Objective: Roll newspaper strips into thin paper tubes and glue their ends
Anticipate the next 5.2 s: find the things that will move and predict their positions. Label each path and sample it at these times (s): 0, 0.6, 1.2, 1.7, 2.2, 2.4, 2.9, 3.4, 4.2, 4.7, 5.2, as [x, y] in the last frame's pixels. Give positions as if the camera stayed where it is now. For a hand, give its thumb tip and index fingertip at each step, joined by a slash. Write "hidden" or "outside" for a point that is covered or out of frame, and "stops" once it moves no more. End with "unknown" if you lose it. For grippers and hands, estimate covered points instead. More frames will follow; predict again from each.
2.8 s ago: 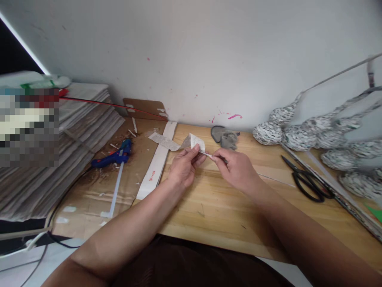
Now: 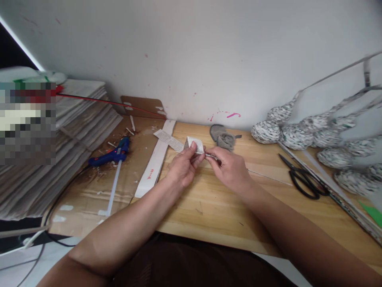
newspaper strip rolled into a thin tube: [204, 154] [204, 157] [204, 158] [200, 162] [201, 161] [202, 160] [202, 160] stops
left hand: [196, 144]/[198, 145] [195, 144]/[198, 146] [201, 146]/[203, 148] [191, 135]/[191, 139] [172, 140]/[177, 142] [191, 161]/[189, 155] [198, 162]/[197, 161] [198, 162]/[195, 163] [199, 165]/[197, 161] [196, 162]/[198, 163] [196, 162]/[194, 164]
right hand: [209, 158]/[205, 154] [207, 160]/[205, 160] [206, 160]/[207, 166] [204, 166]/[206, 171] [205, 164]/[208, 169] [206, 161]/[209, 167] [205, 162]/[208, 168] [204, 164]/[206, 169] [204, 163]/[207, 169] [204, 164]/[206, 170] [203, 165]/[203, 169]

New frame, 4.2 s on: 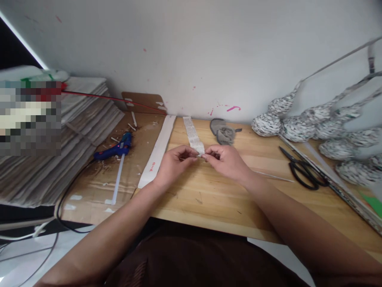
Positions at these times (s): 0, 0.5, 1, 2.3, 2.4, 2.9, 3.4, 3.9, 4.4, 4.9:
left hand: [198, 157]/[197, 154] [195, 154]/[197, 155] [196, 155]/[194, 156] [199, 147]/[200, 148] [199, 147]/[199, 148] [200, 145]/[197, 151] [199, 146]/[199, 149] [195, 145]/[196, 146] [192, 144]/[195, 146] [190, 143]/[193, 145]

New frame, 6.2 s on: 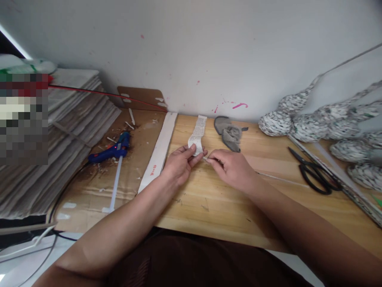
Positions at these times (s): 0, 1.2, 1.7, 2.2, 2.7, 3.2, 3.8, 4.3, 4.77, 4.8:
right hand: [209, 160]/[208, 163] [208, 161]/[210, 170] [208, 162]/[208, 168] [208, 162]/[211, 171] [207, 163]/[209, 171] [206, 164]/[209, 168] [206, 164]/[207, 174] [206, 165]/[209, 168] [207, 163]/[210, 171] [207, 163]/[210, 172]

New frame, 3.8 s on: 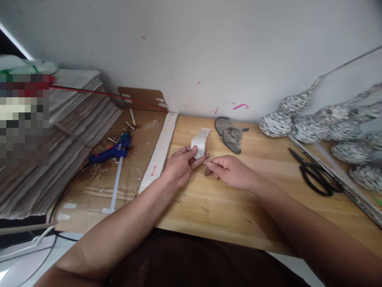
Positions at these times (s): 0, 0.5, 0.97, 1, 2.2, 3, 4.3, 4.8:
right hand: [206, 165]/[207, 175] [206, 166]/[210, 169] [207, 164]/[210, 172] [207, 164]/[210, 173] [207, 164]/[208, 166] [208, 163]/[212, 170] [207, 162]/[210, 173] [208, 162]/[210, 168]

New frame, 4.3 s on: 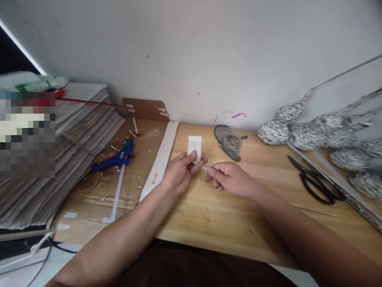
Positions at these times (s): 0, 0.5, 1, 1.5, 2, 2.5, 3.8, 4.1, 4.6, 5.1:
newspaper strip rolled into a thin tube: [206, 169] [208, 167] [207, 168] [213, 167] [211, 167] [210, 169] [218, 172] [214, 169] [215, 169] [206, 184]
left hand: [196, 153]/[197, 154] [196, 153]/[197, 153] [195, 151]/[195, 152] [194, 150]/[195, 151] [194, 150]/[195, 152] [195, 151]/[195, 153] [200, 154]/[202, 151] [200, 153]/[202, 150] [195, 150]/[197, 149] [170, 158]/[173, 157]
right hand: [207, 170]/[211, 181] [208, 170]/[210, 176] [208, 167]/[208, 180] [211, 169]/[215, 171] [209, 168]/[211, 176] [208, 168]/[209, 176] [209, 164]/[208, 177] [210, 166]/[209, 176] [210, 167]/[208, 179] [209, 186]/[210, 197]

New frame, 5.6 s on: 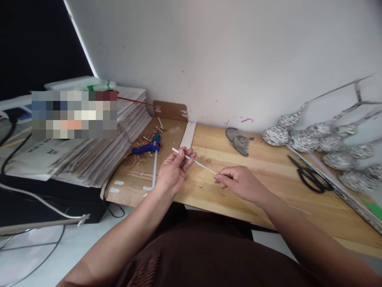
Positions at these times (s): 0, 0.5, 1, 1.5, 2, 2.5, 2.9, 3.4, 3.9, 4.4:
newspaper strip rolled into a thin tube: [215, 173] [202, 176] [200, 189] [190, 185] [196, 193] [194, 195] [194, 195] [189, 195] [187, 194] [171, 200]
left hand: [183, 151]/[185, 150] [179, 158]/[181, 158] [174, 163]/[177, 163] [171, 165]/[175, 165] [173, 167]/[176, 164] [172, 171]/[174, 165] [172, 171]/[173, 163] [174, 174]/[174, 161] [172, 170]/[168, 167] [157, 173]/[155, 167]
right hand: [215, 176]/[219, 186] [196, 175]/[199, 184] [183, 177]/[184, 189] [178, 182]/[182, 189] [181, 177]/[182, 191] [180, 179]/[181, 193] [170, 171]/[174, 168] [167, 166]/[173, 170] [168, 163]/[172, 166] [156, 158]/[160, 163]

